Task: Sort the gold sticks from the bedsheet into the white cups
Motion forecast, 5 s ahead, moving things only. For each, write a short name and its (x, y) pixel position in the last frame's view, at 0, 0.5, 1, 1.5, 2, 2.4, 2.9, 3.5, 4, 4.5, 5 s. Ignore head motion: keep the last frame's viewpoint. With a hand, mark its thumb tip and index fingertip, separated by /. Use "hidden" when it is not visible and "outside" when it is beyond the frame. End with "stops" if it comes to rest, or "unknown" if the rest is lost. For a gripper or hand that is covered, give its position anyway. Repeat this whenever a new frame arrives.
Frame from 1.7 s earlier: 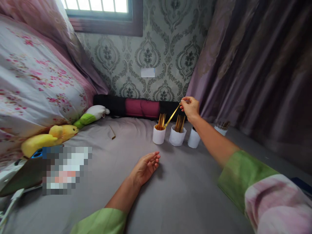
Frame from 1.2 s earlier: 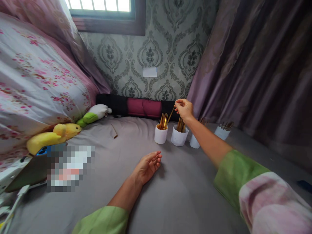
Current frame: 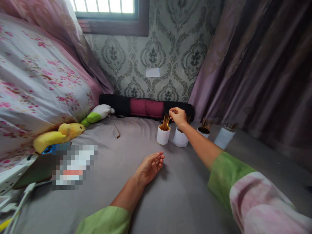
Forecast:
right hand: (170, 112)/(169, 111) (169, 114)/(168, 113) (170, 114)/(169, 114) (169, 114)/(168, 113) (170, 114)/(168, 113) (169, 114)/(169, 113) (172, 113)/(170, 113) (177, 112)/(175, 113) (178, 118)/(175, 119) (168, 134)/(166, 136) (165, 142)/(162, 145)

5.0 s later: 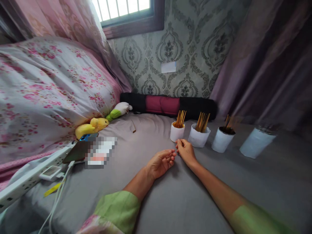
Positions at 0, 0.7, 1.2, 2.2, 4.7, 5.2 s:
left hand: (173, 152)/(174, 151) (168, 146)/(168, 145) (144, 132)/(145, 130) (136, 132)/(135, 132) unknown

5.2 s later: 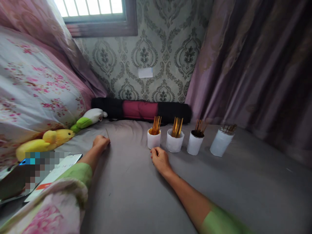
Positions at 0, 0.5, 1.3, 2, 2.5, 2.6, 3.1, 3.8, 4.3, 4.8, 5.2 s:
gold stick: (107, 135) (109, 136) (114, 136) (120, 140) (125, 145) (127, 147) (129, 150) (137, 143) (141, 144) (143, 146) (146, 148)
left hand: (109, 141)/(108, 141) (112, 138)/(112, 136) (118, 139)/(118, 138) (126, 146)/(127, 142) (134, 155)/(134, 151) (135, 157)/(136, 153) (136, 162)/(138, 157) (141, 166)/(145, 160) (141, 168)/(145, 161) (141, 170)/(147, 162) (144, 169)/(150, 164)
right hand: (153, 149)/(150, 153) (153, 149)/(150, 153) (153, 149)/(150, 153) (153, 149)/(150, 153) (153, 149)/(150, 152) (152, 149)/(150, 153) (151, 150)/(149, 153) (147, 147)/(145, 150) (147, 143)/(145, 147) (146, 144)/(145, 150) (143, 145)/(143, 150)

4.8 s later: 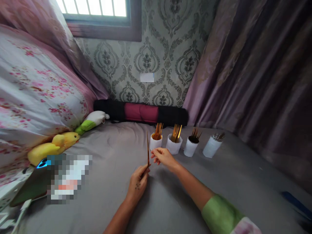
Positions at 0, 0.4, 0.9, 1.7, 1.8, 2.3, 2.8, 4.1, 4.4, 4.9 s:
gold stick: (148, 150) (151, 152) (153, 153) (153, 153) (154, 153) (154, 153) (154, 153) (156, 151) (156, 150) (164, 136)
left hand: (148, 171)/(152, 164) (150, 170)/(155, 165) (152, 170)/(156, 167) (155, 170)/(156, 168) (154, 170)/(155, 167) (152, 171)/(153, 167) (152, 171)/(153, 166) (152, 171)/(153, 167) (152, 171)/(153, 166) (150, 168)/(152, 165)
right hand: (152, 149)/(151, 154) (149, 150)/(149, 154) (150, 151)/(149, 153) (151, 153)/(150, 153) (151, 152)/(149, 153) (152, 152)/(150, 153) (154, 150)/(151, 152) (159, 134)/(160, 133) (160, 133)/(161, 133) (170, 119)/(170, 119)

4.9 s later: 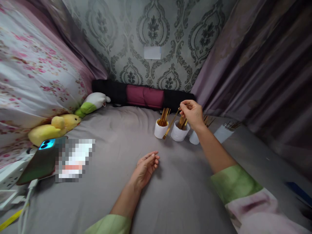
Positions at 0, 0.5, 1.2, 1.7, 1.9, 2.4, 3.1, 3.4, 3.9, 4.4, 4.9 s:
gold stick: (172, 123) (173, 108) (166, 113) (165, 117) (164, 116) (166, 117) hidden hidden hidden hidden hidden
left hand: (156, 155)/(157, 152) (155, 154)/(157, 151) (155, 154)/(156, 151) (155, 154)/(157, 151) (155, 154)/(157, 151) (155, 155)/(156, 151) (155, 157)/(156, 153) (170, 156)/(171, 152) (203, 156)/(203, 152) (201, 147)/(201, 144) (212, 140)/(216, 131)
right hand: (180, 104)/(181, 104) (181, 92)/(181, 92) (169, 101)/(167, 101) (168, 107)/(166, 107) (168, 107)/(166, 107) (171, 108)/(169, 106) (203, 119)/(198, 119) (223, 131)/(219, 130) (232, 132)/(228, 129) (231, 131)/(229, 127) (228, 130)/(227, 129)

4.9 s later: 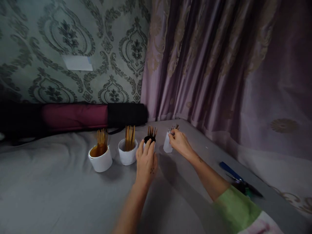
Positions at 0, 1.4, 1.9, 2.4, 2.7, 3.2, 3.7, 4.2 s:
tall white cup with sticks: (168, 142) (162, 123) stops
left hand: (155, 153)/(157, 141) (154, 154)/(156, 143) (153, 155)/(155, 143) (152, 156)/(155, 143) (153, 156)/(155, 143) (152, 156)/(155, 143) (152, 155)/(155, 143) (141, 154)/(140, 143)
right hand: (170, 134)/(169, 133) (162, 114)/(164, 118) (162, 114)/(163, 117) (162, 113)/(162, 116) (163, 114)/(162, 116) (164, 112)/(162, 112) (168, 123)/(167, 123) (156, 137)/(154, 137)

